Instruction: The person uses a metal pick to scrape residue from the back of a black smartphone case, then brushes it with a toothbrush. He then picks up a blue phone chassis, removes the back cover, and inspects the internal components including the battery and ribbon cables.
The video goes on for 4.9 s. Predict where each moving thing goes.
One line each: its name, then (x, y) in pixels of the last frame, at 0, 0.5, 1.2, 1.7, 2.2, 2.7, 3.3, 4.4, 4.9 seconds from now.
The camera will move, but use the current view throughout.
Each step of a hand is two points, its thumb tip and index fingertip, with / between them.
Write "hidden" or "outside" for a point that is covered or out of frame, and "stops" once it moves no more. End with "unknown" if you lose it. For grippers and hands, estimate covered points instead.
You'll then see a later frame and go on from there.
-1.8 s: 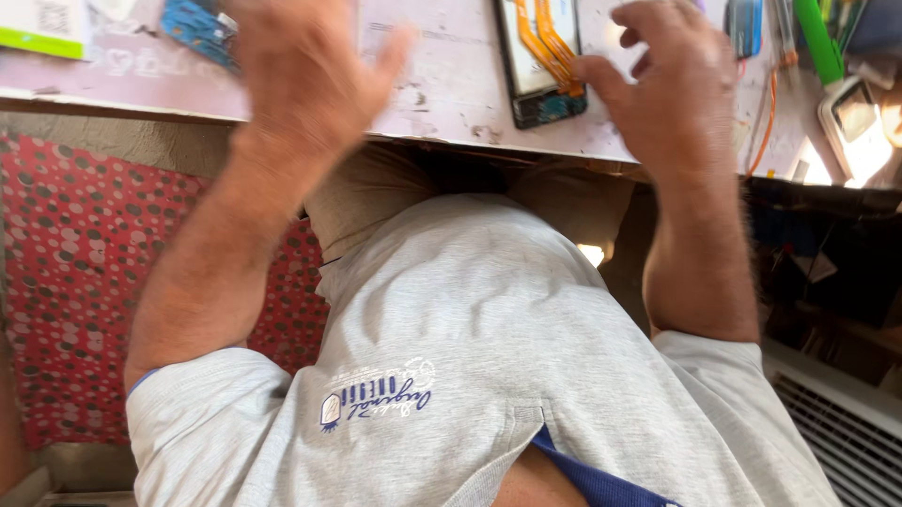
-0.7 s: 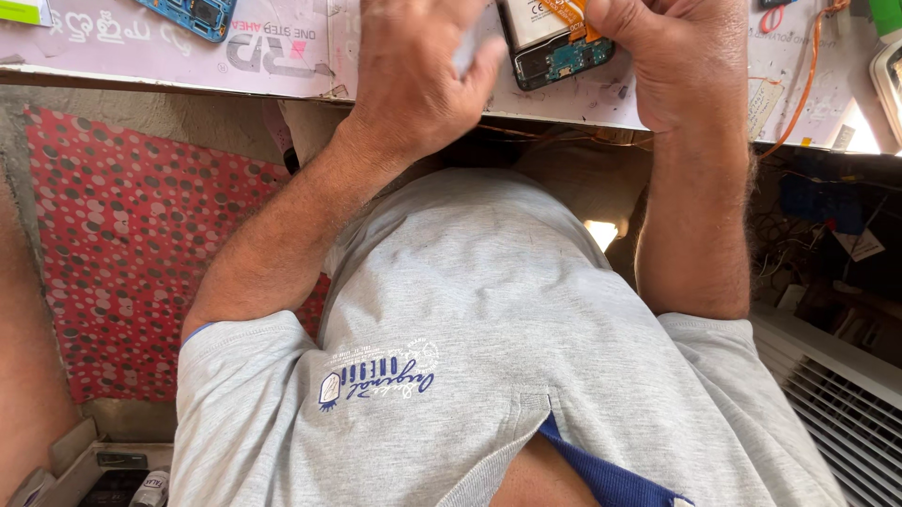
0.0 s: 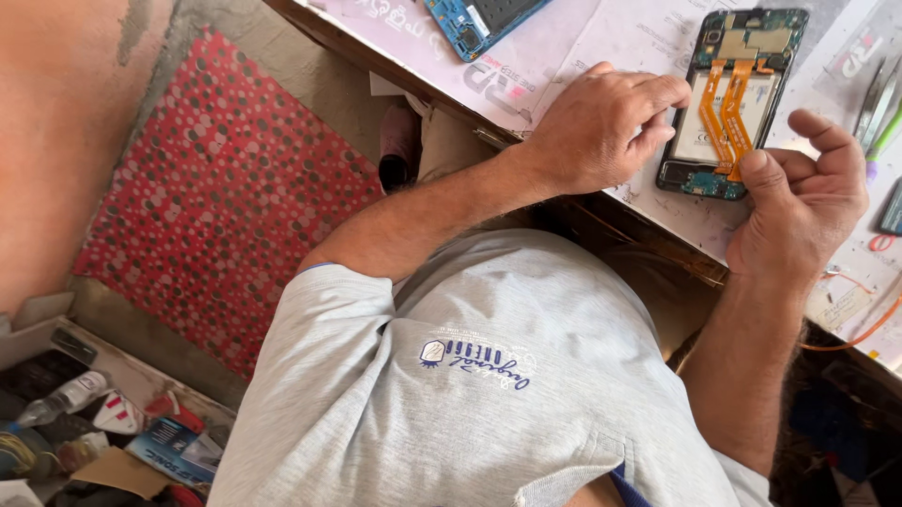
opened smartphone with orange ribbon cables: (730, 104) (727, 104) (737, 87) (719, 91) (709, 113) (700, 107) (702, 104) (696, 112) (695, 118)
left hand: (668, 126)/(684, 98) (671, 140)/(689, 94) (726, 104)/(740, 3) (702, 116)/(731, 62) (690, 126)/(719, 87) (672, 121)/(716, 75) (654, 118)/(712, 77) (681, 108)/(710, 80) (680, 110)/(711, 81)
right hand: (748, 148)/(798, 120) (749, 150)/(789, 132) (754, 150)/(778, 131) (735, 159)/(758, 123) (731, 159)/(736, 125) (723, 149)/(720, 126) (718, 155)/(722, 129) (712, 160)/(716, 135) (708, 165)/(717, 139)

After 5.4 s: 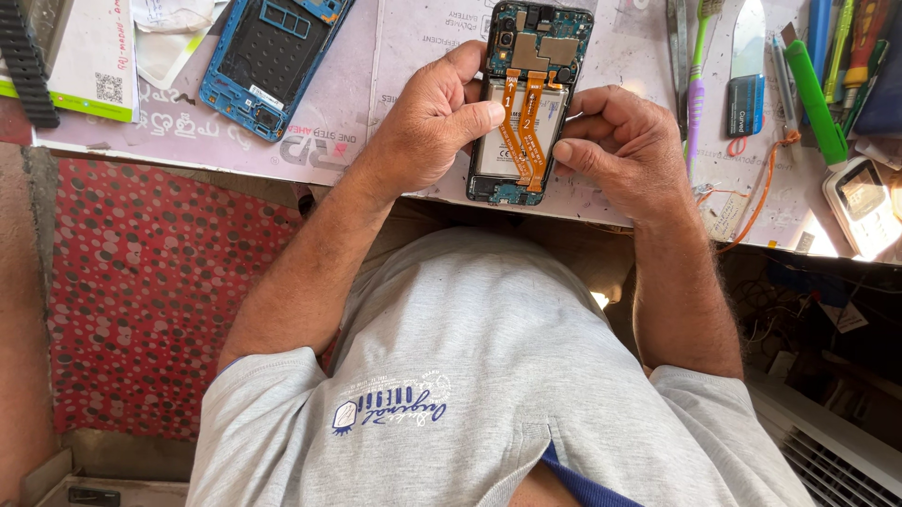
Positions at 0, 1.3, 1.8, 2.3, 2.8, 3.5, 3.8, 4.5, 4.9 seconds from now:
opened smartphone with orange ribbon cables: (528, 103) (527, 108) (530, 111) (523, 88) (515, 83) (505, 89) (505, 85) (519, 96) (527, 99)
left hand: (499, 111)/(520, 66) (505, 124)/(527, 62) (504, 126)/(529, 76) (495, 101)/(514, 26) (496, 82)/(506, 16) (496, 80)/(513, 25) (495, 75)/(506, 35) (506, 95)/(526, 27) (520, 102)/(538, 34)
right hand: (559, 144)/(562, 111) (558, 144)/(563, 86) (557, 145)/(564, 88) (567, 148)/(568, 90) (568, 145)/(565, 92) (566, 127)/(579, 104) (777, 73)/(783, 84) (802, 132)/(809, 124) (554, 152)/(562, 128)

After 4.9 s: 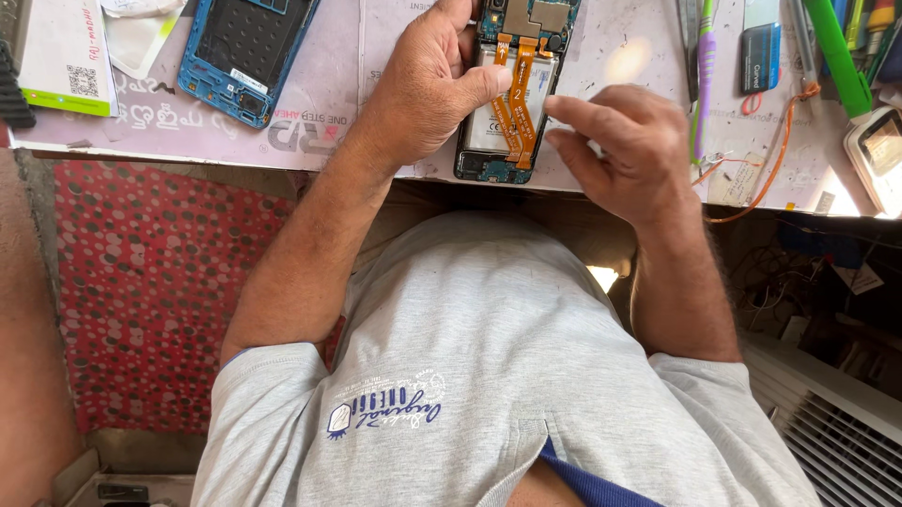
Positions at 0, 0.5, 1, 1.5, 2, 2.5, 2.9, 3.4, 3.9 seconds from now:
opened smartphone with orange ribbon cables: (517, 73) (516, 84) (517, 83) (507, 71) (493, 60) (510, 68) (506, 75) stops
green utility knife: (834, 49) (834, 49) (834, 49) (834, 49) (834, 49) (839, 21) (776, 91) (673, 106) (648, 97)
left hand: (510, 78)/(526, 2) (513, 84)/(524, 19) (494, 70)/(502, 64) (502, 68)/(517, 12) (503, 57)/(504, 7) (508, 66)/outside (512, 68)/(517, 26) (515, 67)/(513, 38) (517, 67)/(515, 20)
right hand: (550, 129)/(556, 103) (540, 132)/(551, 95) (548, 125)/(548, 106) (556, 120)/(560, 115) (656, 74)/(664, 62) (842, 69)/(858, 62) (774, 98)/(769, 66) (655, 101)/(656, 80) (623, 99)/(644, 74)

